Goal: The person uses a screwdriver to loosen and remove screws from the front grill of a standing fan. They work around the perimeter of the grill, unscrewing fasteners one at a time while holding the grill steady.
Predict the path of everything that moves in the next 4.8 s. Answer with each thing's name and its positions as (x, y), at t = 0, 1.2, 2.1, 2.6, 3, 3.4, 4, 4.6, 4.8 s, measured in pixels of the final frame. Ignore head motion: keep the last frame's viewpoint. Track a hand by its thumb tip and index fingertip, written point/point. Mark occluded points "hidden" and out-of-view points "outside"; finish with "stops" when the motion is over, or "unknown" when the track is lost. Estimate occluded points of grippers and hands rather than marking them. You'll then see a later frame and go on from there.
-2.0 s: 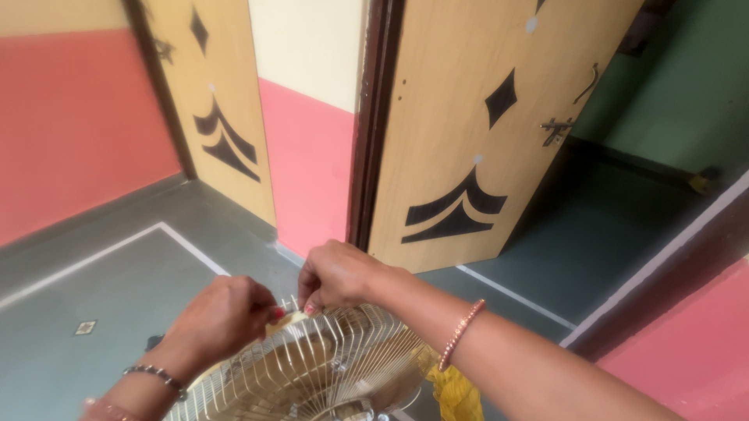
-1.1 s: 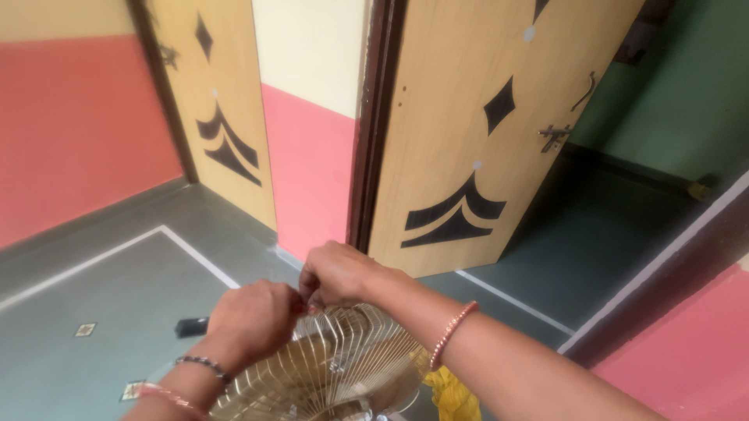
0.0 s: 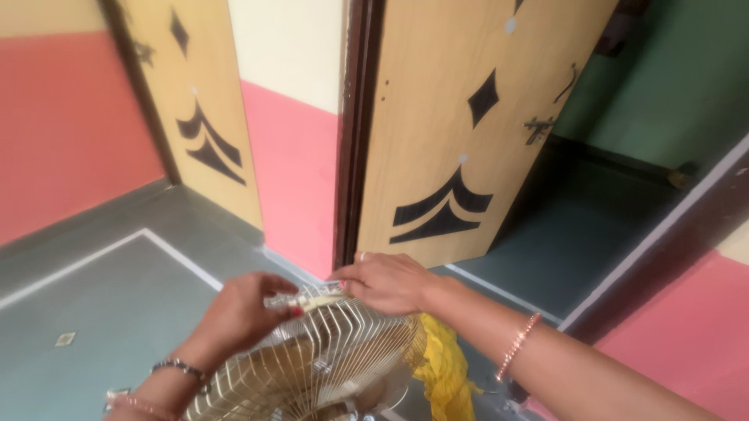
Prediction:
black-handled screwdriver: (332, 287) (331, 284) (324, 284) (358, 269) (329, 279) (351, 252) (337, 277) (331, 270) (331, 268)
cream standing fan with wire grill: (310, 368) (328, 354) (316, 356) (316, 352) (316, 353) (318, 355) (329, 353) stops
left hand: (303, 311)/(294, 290) (335, 339)/(291, 288) (337, 338)/(293, 289) (340, 344)/(293, 286) (340, 341)/(293, 284) (333, 340)/(289, 289) (333, 332)/(296, 283) (303, 308)/(298, 296) (298, 306)/(295, 297)
right hand: (339, 285)/(333, 282) (338, 287)/(330, 283) (337, 282)/(341, 277) (331, 285)/(346, 294) (331, 287)/(341, 296) (322, 276)/(349, 265) (343, 282)/(336, 290) (339, 255)/(333, 270) (343, 251)/(337, 266)

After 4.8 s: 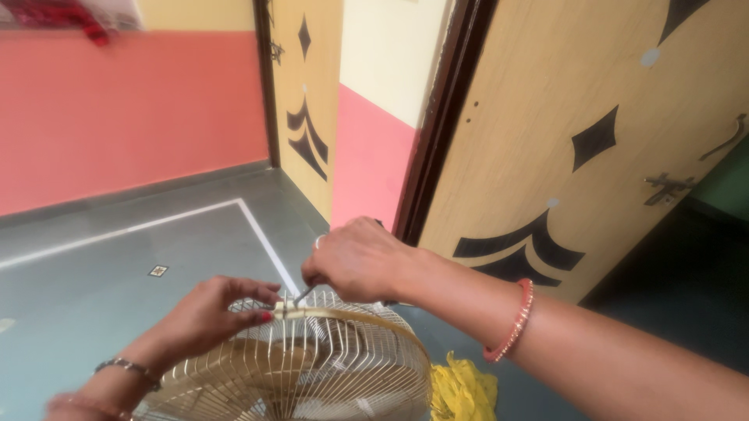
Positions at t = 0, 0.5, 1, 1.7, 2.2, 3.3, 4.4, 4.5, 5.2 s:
black-handled screwdriver: (314, 287) (322, 298) (321, 301) (320, 299) (327, 295) (329, 311) (315, 313) (317, 312) (324, 307)
cream standing fan with wire grill: (283, 377) (283, 375) (281, 378) (277, 384) (269, 396) outside (287, 378) stops
left hand: (276, 316)/(280, 306) (269, 300)/(270, 298) (265, 297)/(266, 298) (274, 320)/(274, 311) (275, 382)/(274, 306) (279, 409)/(267, 329) (235, 282)/(224, 283) (252, 285)/(242, 280) (259, 303)/(265, 313)
right hand: (330, 272)/(323, 287) (329, 286)/(330, 296) (330, 287)/(329, 299) (321, 306)/(314, 301) (316, 362)/(312, 287) (320, 393)/(320, 304) (356, 386)/(320, 310) (357, 383)/(325, 315) (333, 308)/(338, 325)

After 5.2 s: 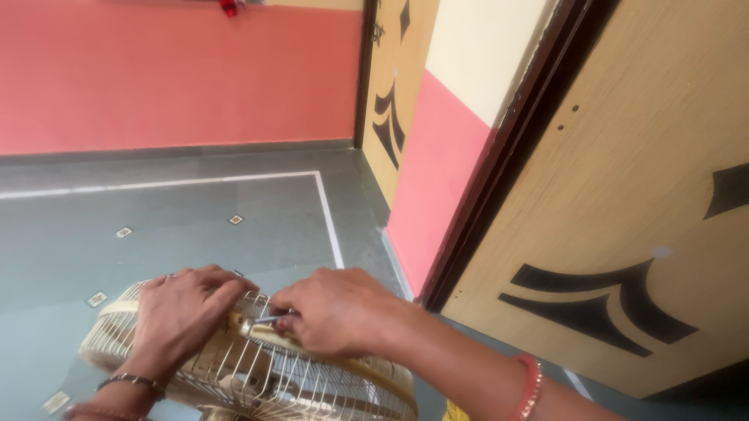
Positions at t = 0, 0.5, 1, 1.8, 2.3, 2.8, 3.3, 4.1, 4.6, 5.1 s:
black-handled screwdriver: (281, 318) (267, 318) (298, 323) (314, 343) (313, 350) (284, 336) (320, 312) (328, 341) (312, 308) (303, 293)
cream standing fan with wire grill: (246, 368) (241, 371) (233, 375) (244, 386) (236, 385) (235, 382) (233, 380) (237, 381) (235, 382) (240, 371)
left hand: (236, 290)/(248, 300) (233, 290)/(249, 297) (229, 289)/(245, 295) (224, 299)/(241, 291) (200, 278)/(248, 297) (208, 278)/(252, 297) (208, 274)/(252, 292) (207, 276)/(257, 294) (204, 269)/(252, 286) (226, 285)/(255, 286)
right hand: (287, 323)/(293, 342) (272, 323)/(282, 337) (280, 330)/(268, 312) (257, 337)/(267, 351) (263, 329)/(270, 348) (263, 336)/(272, 347) (258, 333)/(293, 326) (264, 327)/(274, 346) (271, 343)/(285, 343) (281, 323)/(297, 320)

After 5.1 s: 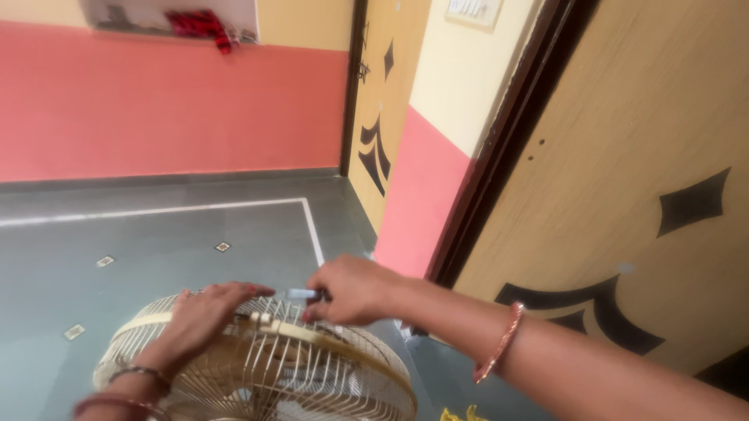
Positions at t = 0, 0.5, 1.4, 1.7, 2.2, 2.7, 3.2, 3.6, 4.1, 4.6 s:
black-handled screwdriver: (322, 296) (333, 325) (304, 305) (305, 304) (302, 310) (299, 314) (294, 309) (292, 309) (310, 306) (307, 302)
cream standing fan with wire grill: (255, 374) (239, 388) (239, 382) (244, 380) (231, 396) (211, 401) (195, 394) (194, 391) (219, 390) (257, 375)
left hand: (246, 292)/(269, 296) (262, 283)/(264, 307) (280, 279)/(272, 305) (236, 381)/(282, 291) (220, 389)/(264, 299) (220, 390)/(266, 295) (222, 381)/(263, 295) (220, 382)/(264, 294) (234, 378)/(277, 290) (247, 376)/(284, 287)
right hand: (303, 321)/(315, 321) (293, 329)/(299, 316) (291, 397)/(307, 296) (296, 407)/(315, 301) (294, 411)/(311, 306) (287, 418)/(306, 304) (276, 412)/(300, 301) (274, 409)/(298, 300) (294, 406)/(315, 298) (300, 402)/(318, 300)

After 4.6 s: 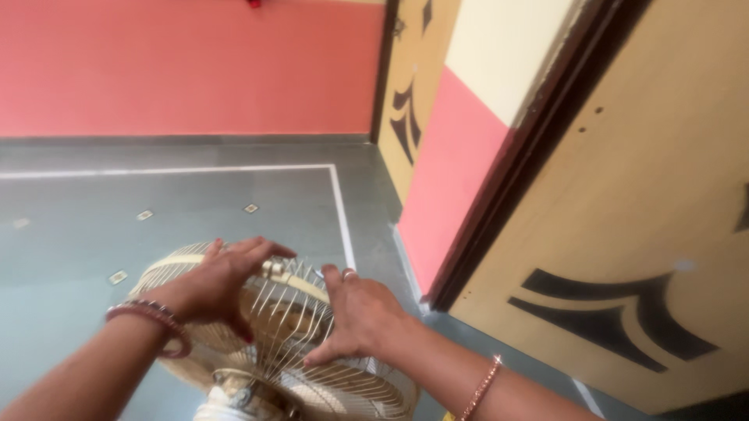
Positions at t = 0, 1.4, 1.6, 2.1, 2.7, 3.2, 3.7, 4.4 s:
black-handled screwdriver: (321, 276) (353, 282) (355, 280) (318, 283) (307, 283) (297, 285) (310, 289) (292, 293)
cream standing fan with wire grill: (269, 345) (279, 362) (276, 357) (288, 346) (286, 341) (288, 344) (294, 343) (287, 345)
left hand: (259, 345)/(298, 258) (233, 326)/(236, 291) (234, 318)/(231, 285) (249, 293)/(250, 284) (250, 291)/(252, 284) (245, 301)/(255, 280) (240, 293)/(250, 285) (241, 308)/(247, 290)
right hand: (310, 375)/(334, 274) (325, 286)/(313, 287) (325, 288)/(295, 274) (318, 296)/(305, 298) (326, 287)/(322, 299) (322, 285)/(331, 293) (317, 295)/(326, 304) (300, 296)/(314, 301)

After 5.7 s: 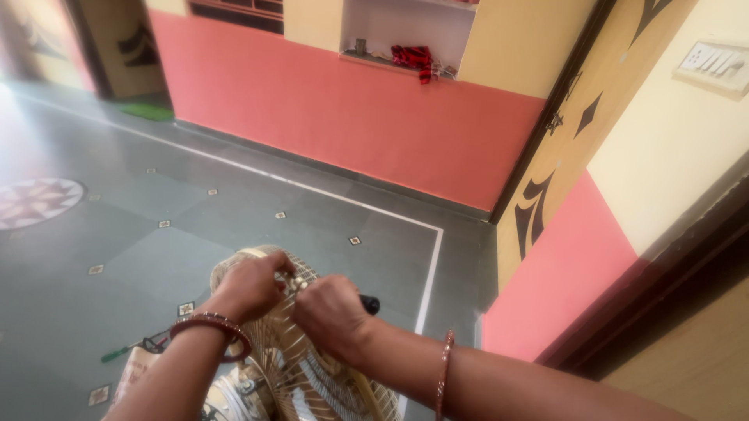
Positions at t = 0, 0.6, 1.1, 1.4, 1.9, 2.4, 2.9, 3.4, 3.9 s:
black-handled screwdriver: (345, 298) (366, 315) (348, 305) (342, 304) (333, 305) (318, 304) (330, 307) (333, 313) (314, 305)
left hand: (283, 292)/(292, 277) (306, 287)/(303, 290) (304, 282)/(259, 253) (293, 275)/(251, 253) (291, 273)/(252, 254) (290, 265)/(256, 252) (285, 261)/(259, 257) (281, 267)/(256, 258) (280, 258)/(256, 260)
right hand: (325, 301)/(340, 311) (339, 299)/(330, 307) (341, 310)/(337, 310) (344, 317)/(335, 314) (337, 317)/(345, 327) (331, 322)/(334, 329) (326, 301)/(326, 327) (329, 307)/(326, 327) (330, 305)/(357, 320)

